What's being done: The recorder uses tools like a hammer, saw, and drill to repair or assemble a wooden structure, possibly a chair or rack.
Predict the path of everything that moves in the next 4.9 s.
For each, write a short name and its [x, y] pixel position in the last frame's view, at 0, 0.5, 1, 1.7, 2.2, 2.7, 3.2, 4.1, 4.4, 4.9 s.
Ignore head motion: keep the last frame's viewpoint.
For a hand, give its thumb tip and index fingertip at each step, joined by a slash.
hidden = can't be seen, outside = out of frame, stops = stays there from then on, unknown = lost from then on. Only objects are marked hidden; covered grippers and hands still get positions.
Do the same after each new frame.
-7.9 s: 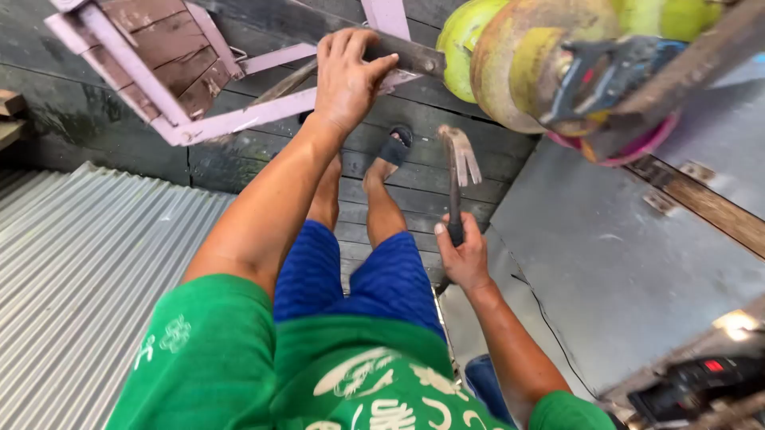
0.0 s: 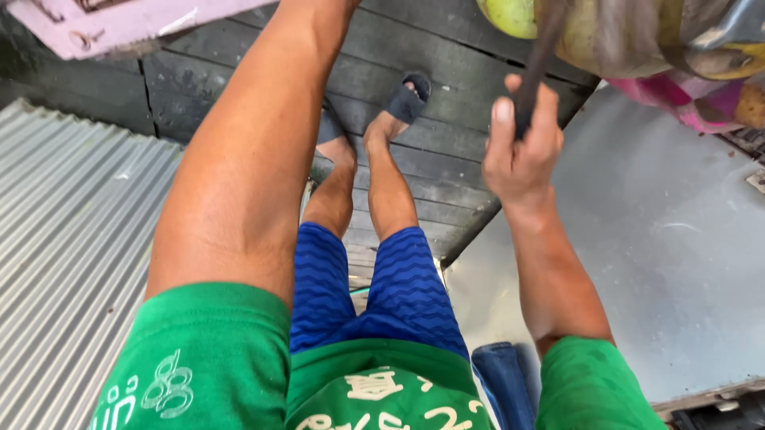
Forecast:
claw hammer with black grip: [547, 42] [539, 43] [527, 78] [532, 48] [513, 29] [491, 34] outside outside outside outside
right hand: [505, 100]/[512, 83] [493, 114]/[508, 97] [494, 147]/[509, 130] [491, 112]/[507, 100] [458, 89]/[466, 83] [443, 89]/[451, 83] [477, 38]/[499, 21] outside outside [519, 23]/[528, 11]

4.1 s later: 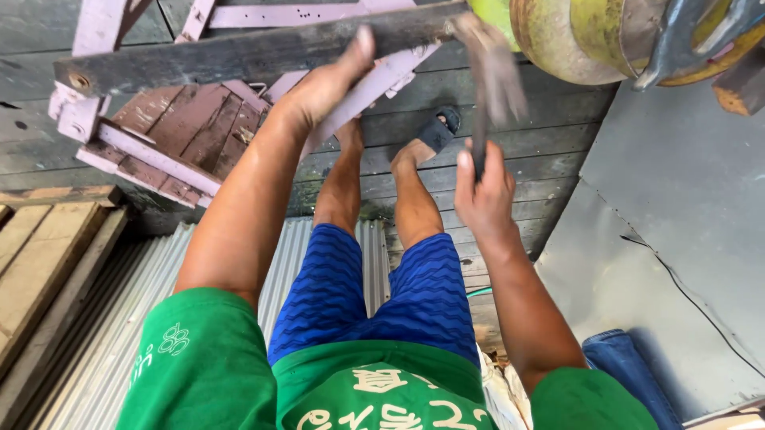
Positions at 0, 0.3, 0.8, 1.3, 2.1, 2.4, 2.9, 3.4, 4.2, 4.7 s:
claw hammer with black grip: [484, 90] [481, 86] [503, 110] [545, 52] outside [479, 15] outside outside outside outside
pink wooden chair with dark plank: [227, 74] [221, 80] [217, 67] [210, 71] [193, 101] [193, 105] [198, 111] [216, 124] [203, 129] [195, 129]
left hand: [363, 42]/[375, 78] [366, 37]/[374, 93] [352, 18]/[358, 64] [364, 7]/[352, 76] outside/[346, 73] outside/[341, 70] outside/[337, 58] outside/[337, 49] outside/[327, 60] outside/[326, 75]
right hand: [463, 155]/[475, 146] [466, 150]/[474, 138] [489, 177]/[494, 164] [530, 158]/[545, 120] [530, 125]/[547, 83] [508, 118]/[519, 92] [534, 100]/[548, 68] [509, 63]/[526, 36] [408, 39]/outside outside

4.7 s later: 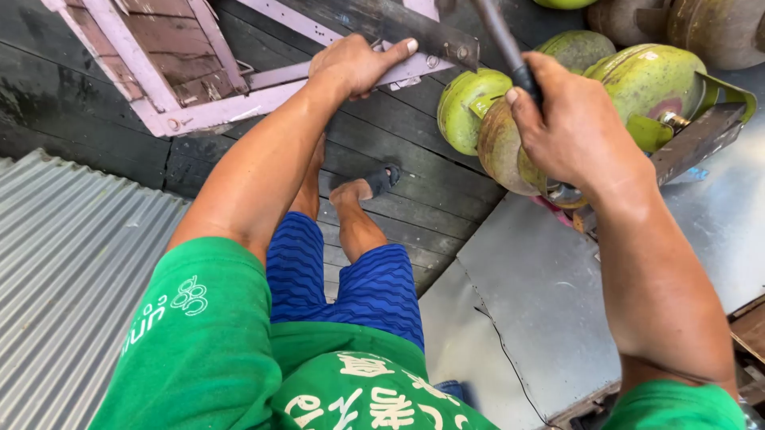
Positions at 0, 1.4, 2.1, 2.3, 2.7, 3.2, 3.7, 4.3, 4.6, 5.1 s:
claw hammer with black grip: [502, 36] [508, 89] [411, 95] [420, 107] [437, 182] [442, 171] [475, 106] [473, 85] [480, 99] [479, 120]
pink wooden chair with dark plank: [233, 54] [239, 66] [263, 58] [270, 59] [318, 51] [318, 51] [329, 30] [305, 20] [305, 17] [312, 20]
left hand: [415, 43]/[366, 91] [420, 61]/[383, 75] [399, 66]/[380, 88] [403, 71]/[383, 90] [420, 131]/[413, 129] [423, 118]/[412, 125] [425, 76]/[429, 53] [419, 70]/[437, 38] stops
right hand: [513, 94]/[530, 56] [505, 156]/[531, 110] [386, 165]/[417, 123] [404, 186]/[424, 137] [453, 192]/[429, 161] [402, 142]/[457, 106] [431, 112]/[442, 105] [436, 93]/[449, 90] [436, 92]/[445, 90] [431, 95]/[439, 93]

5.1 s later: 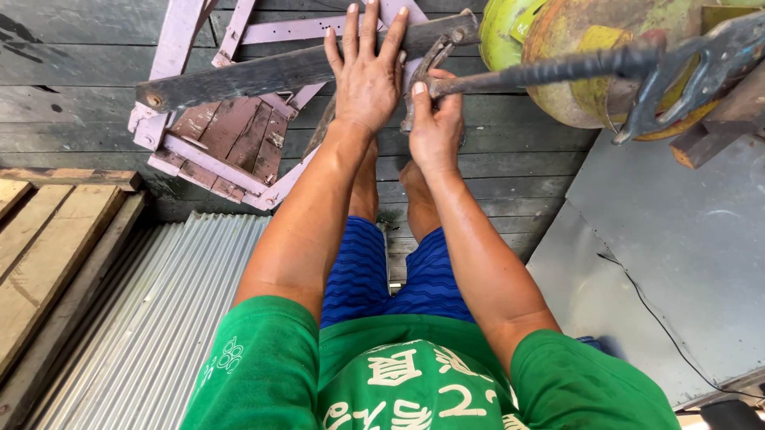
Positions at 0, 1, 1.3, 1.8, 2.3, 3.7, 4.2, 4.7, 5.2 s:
claw hammer with black grip: [490, 81] [502, 88] [498, 74] [479, 67] [495, 88] [476, 242] [493, 170] [485, 107] [514, 81]
pink wooden chair with dark plank: [263, 86] [268, 85] [270, 81] [267, 79] [265, 82] [269, 130] [269, 130] [257, 154] [267, 131]
left hand: [399, 56]/[402, 11] [399, 53]/[401, 11] [395, 54]/[398, 11] [392, 54]/[395, 13] [391, 53]/[394, 16] [433, 163]/[475, 170] [397, 119]/[349, 118] [381, 75]/[370, 120] [391, 70]/[362, 96]
right hand: [417, 85]/[429, 73] [433, 92]/[438, 78] [429, 91]/[439, 77] [428, 87]/[440, 74] [437, 94]/[441, 77] [468, 223]/[461, 201] [498, 217]/[508, 195] [487, 166]/[504, 134] [523, 154]/[540, 117]

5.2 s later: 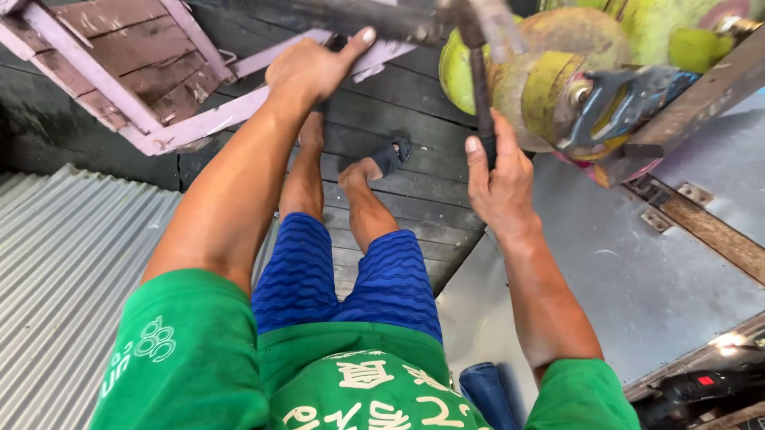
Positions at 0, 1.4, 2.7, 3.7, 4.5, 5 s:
claw hammer with black grip: [479, 72] [458, 75] [497, 119] [443, 171] stops
pink wooden chair with dark plank: [209, 54] [198, 47] [214, 59] outside outside outside
left hand: [371, 32]/[326, 58] [381, 48]/[323, 65] [381, 51]/[327, 76] [418, 37]/outside [433, 30]/outside [409, 33]/outside
right hand: [472, 140]/[491, 110] [481, 141]/[491, 109] [492, 192]/[513, 164] [433, 216]/[447, 192] [434, 215]/[447, 191] [440, 216]/[447, 188]

